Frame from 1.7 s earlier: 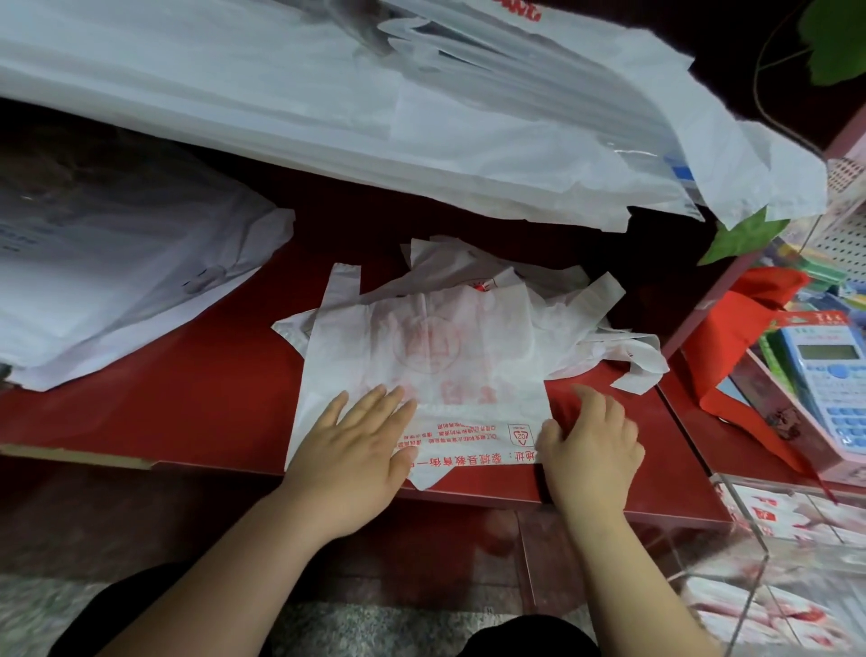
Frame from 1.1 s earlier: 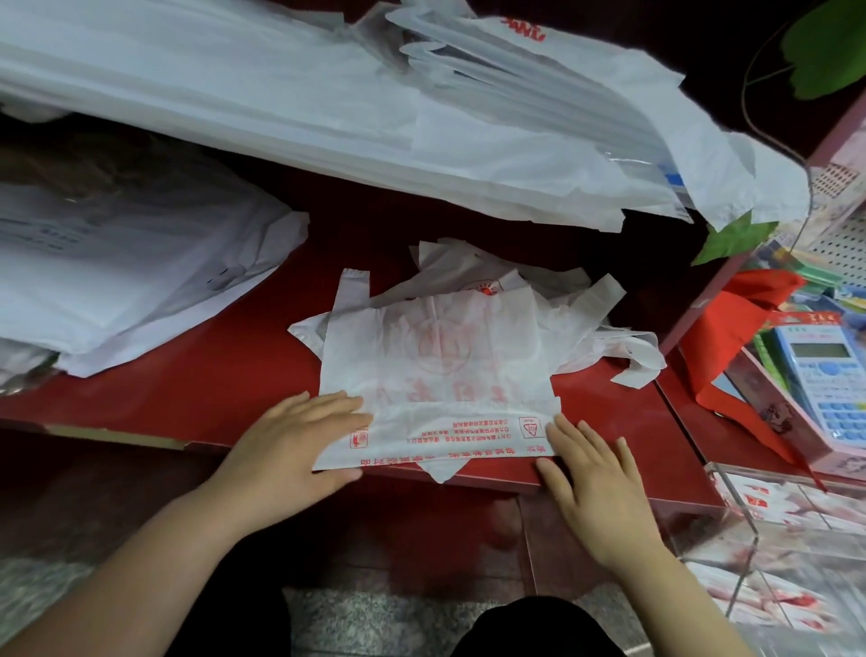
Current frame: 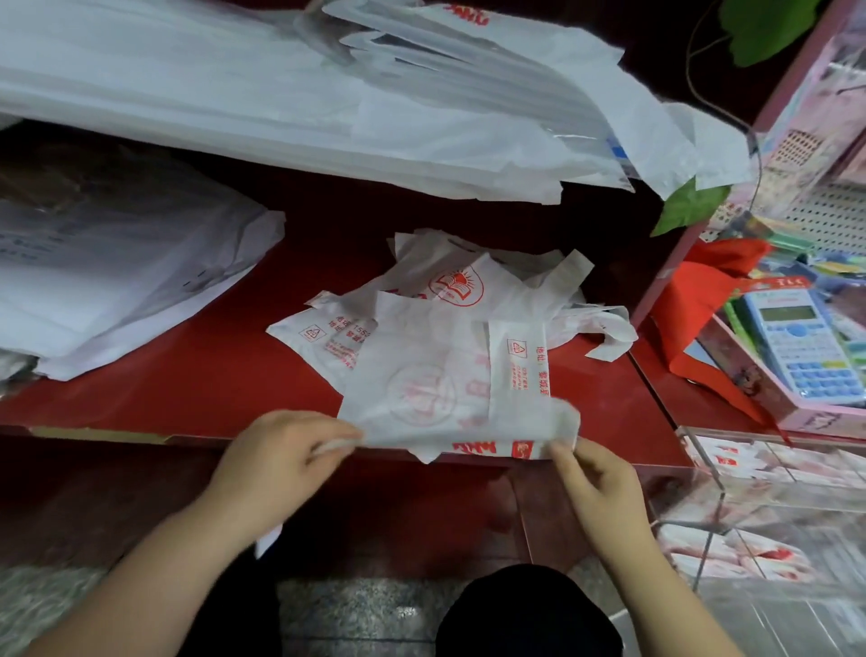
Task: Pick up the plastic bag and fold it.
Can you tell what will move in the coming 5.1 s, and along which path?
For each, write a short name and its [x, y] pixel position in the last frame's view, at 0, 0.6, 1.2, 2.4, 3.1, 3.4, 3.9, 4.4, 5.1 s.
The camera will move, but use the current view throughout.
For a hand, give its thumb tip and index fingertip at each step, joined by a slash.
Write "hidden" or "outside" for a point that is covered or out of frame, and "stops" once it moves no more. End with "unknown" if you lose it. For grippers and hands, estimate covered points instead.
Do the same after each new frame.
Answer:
white plastic bag with red print: [453, 383] [431, 383] [413, 395] [428, 377] [416, 365] [417, 365] [403, 369] [406, 381] [402, 389]
left hand: [350, 442]/[366, 448] [279, 347]/[290, 304] [513, 412]/[509, 373] [484, 451]/[447, 362] [496, 395]/[502, 365] [499, 400]/[503, 368] [497, 406]/[495, 382] [472, 430]/[461, 402] [497, 445]/[478, 434]
right hand: [543, 439]/[538, 468] [539, 408]/[537, 397] [541, 396]/[534, 378] [516, 434]/[503, 387] [527, 379]/[521, 364] [496, 372]/[502, 372] [508, 385]/[511, 382] [525, 406]/[513, 411] [524, 427]/[507, 427]

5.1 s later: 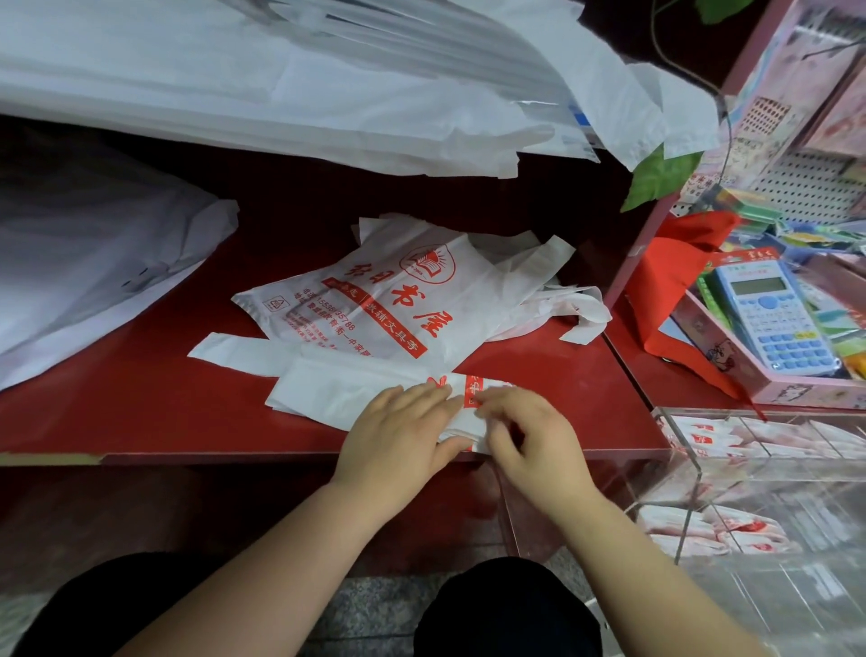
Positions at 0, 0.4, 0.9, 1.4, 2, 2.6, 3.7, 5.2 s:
white plastic bag with red print: [365, 386] [374, 394] [339, 390] [349, 408] [368, 393] [392, 405] [476, 409] [491, 377]
left hand: [468, 440]/[450, 428] [397, 427]/[359, 431] [451, 386]/[452, 335] [333, 475]/[352, 360] [314, 476]/[316, 476] [307, 427]/[348, 393] [445, 463]/[442, 455] [457, 362]/[458, 354]
right hand: [496, 419]/[479, 419] [483, 428]/[474, 423] [483, 429]/[470, 426] [484, 455]/[472, 432] [500, 339]/[482, 333] [394, 454]/[380, 438] [501, 476]/[478, 473] [522, 369]/[530, 356]

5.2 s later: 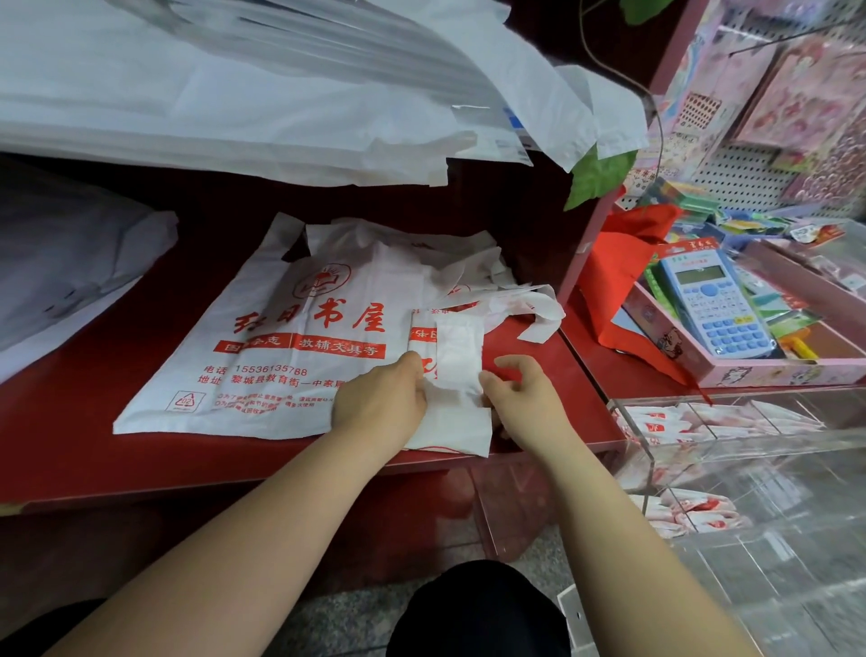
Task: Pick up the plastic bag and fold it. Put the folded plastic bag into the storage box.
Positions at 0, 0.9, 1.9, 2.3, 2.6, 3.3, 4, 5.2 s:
white plastic bag with red print: [449, 382] [448, 375] [451, 420] [440, 405] [440, 409] [445, 416] [480, 426] outside
left hand: [413, 369]/[415, 361] [447, 488]/[461, 402] [432, 445]/[409, 457] [412, 379]/[392, 366] [418, 389]/[390, 347] [453, 460]/[447, 369] [458, 428]/[453, 425] [692, 441]/[650, 401]
right hand: [478, 372]/[487, 358] [462, 476]/[461, 417] [481, 447]/[474, 450] [469, 403]/[470, 411] [473, 402]/[474, 405] [473, 397]/[474, 385] [495, 440]/[485, 435] outside

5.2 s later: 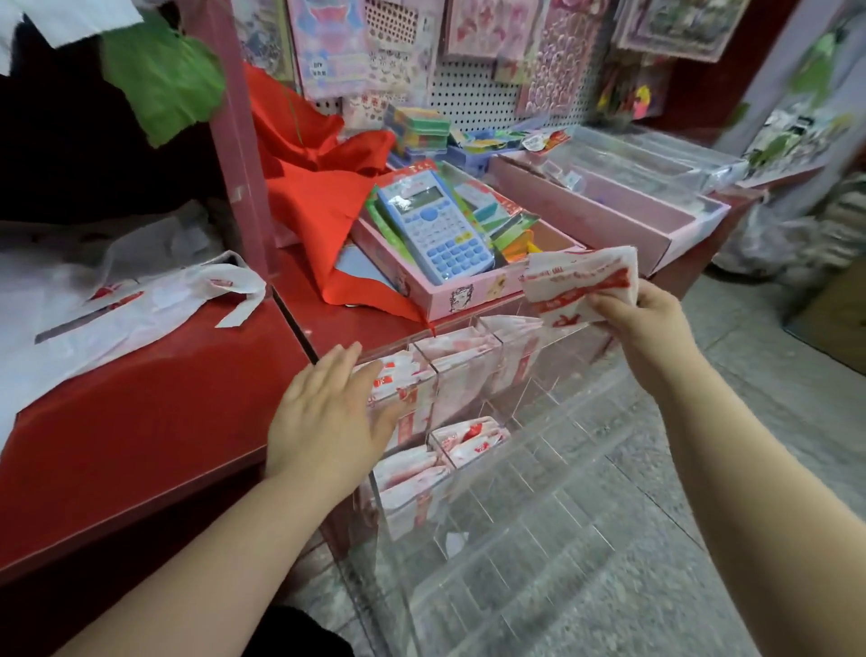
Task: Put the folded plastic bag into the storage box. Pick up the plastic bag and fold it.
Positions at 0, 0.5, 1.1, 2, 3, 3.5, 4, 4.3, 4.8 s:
white plastic bag with red print: [579, 284] [534, 275] [507, 310] [501, 322] hidden hidden hidden hidden hidden
white plastic bag with red print: [34, 318] [34, 318] [34, 318] [34, 318] [34, 318] outside outside outside outside
left hand: [406, 385]/[378, 351] [449, 394]/[428, 370] [506, 342]/[488, 284] [508, 343]/[481, 278] [15, 543]/[65, 527] outside outside outside outside
right hand: [585, 304]/[582, 293] [546, 293]/[536, 281] [520, 315]/[508, 302] [493, 333]/[497, 337] [324, 375]/[313, 368] outside outside [80, 439]/[89, 480] [67, 432]/[72, 457]

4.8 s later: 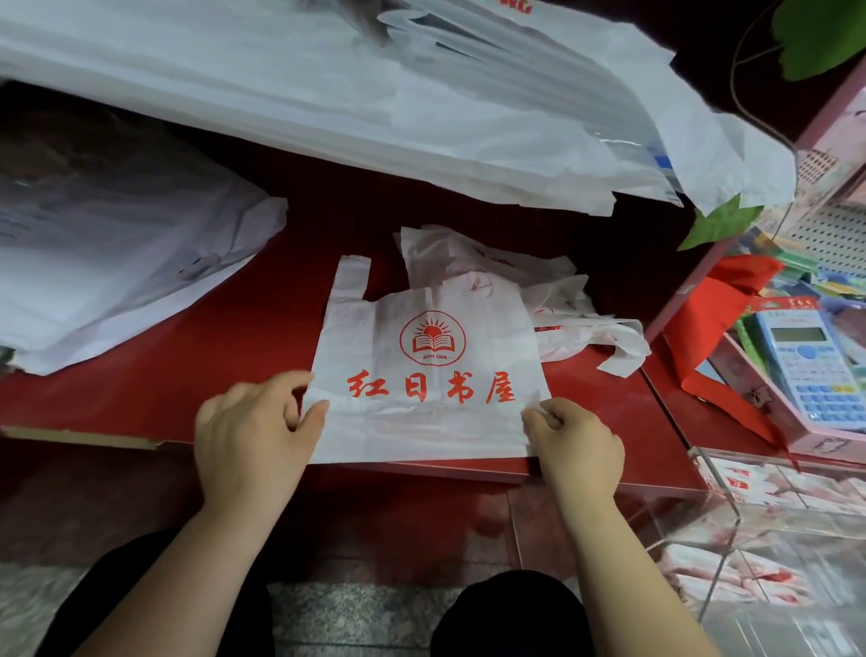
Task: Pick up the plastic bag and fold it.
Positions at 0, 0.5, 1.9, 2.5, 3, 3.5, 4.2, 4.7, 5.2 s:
white plastic bag with red print: [430, 368] [431, 367] [386, 421] [434, 386] [432, 371] [439, 385] [432, 383] [429, 388] [423, 395]
left hand: [317, 405]/[308, 393] [484, 486]/[465, 389] [418, 513]/[433, 484] [267, 360]/[279, 355] [475, 391]/[479, 357] [465, 397]/[453, 360] [451, 399]/[446, 354] [367, 339]/[362, 329] [332, 403]/[323, 391]
right hand: [536, 407]/[536, 425] [539, 398]/[541, 397] [460, 485]/[446, 465] [521, 422]/[514, 429] [522, 412]/[521, 397] [538, 425]/[541, 393] [467, 430]/[470, 425] [490, 445]/[510, 457] [497, 429]/[503, 404]

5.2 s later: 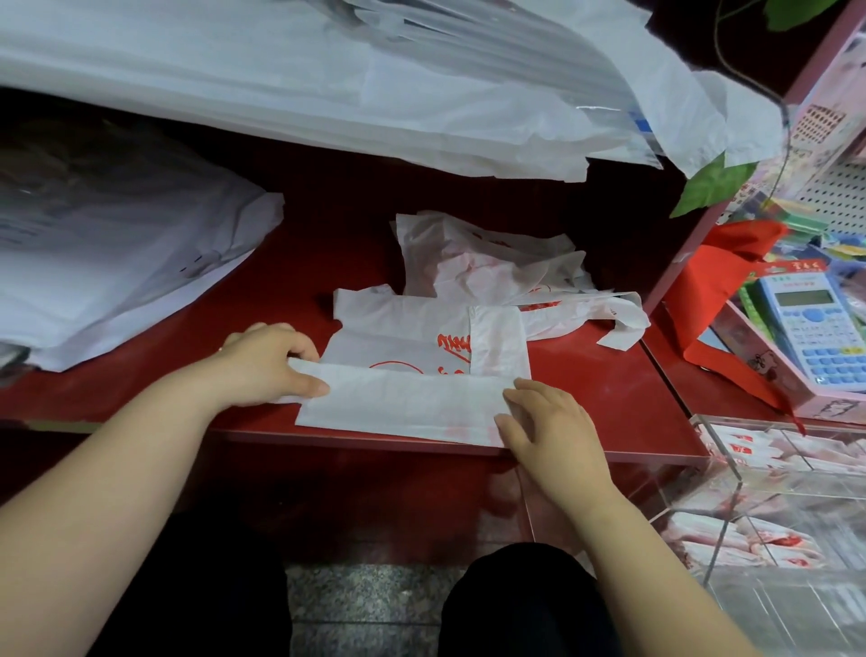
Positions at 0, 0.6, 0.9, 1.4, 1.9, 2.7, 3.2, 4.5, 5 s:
white plastic bag with red print: [417, 373] [417, 362] [418, 354] [423, 354] [425, 343] [397, 363] [399, 371] [377, 380] [355, 401]
left hand: [331, 386]/[322, 375] [320, 336]/[319, 326] [480, 387]/[484, 353] [444, 373]/[448, 350] [510, 403]/[509, 356] [483, 419]/[480, 360] [488, 438]/[460, 425] [309, 367]/[279, 323] [217, 436]/[248, 407]
right hand: [493, 404]/[500, 381] [496, 414]/[491, 374] [497, 419]/[487, 373] [523, 363]/[529, 354] [513, 360]/[517, 358] [526, 386]/[492, 369] [516, 387]/[506, 402] [502, 386]/[499, 358] [467, 449]/[495, 434]

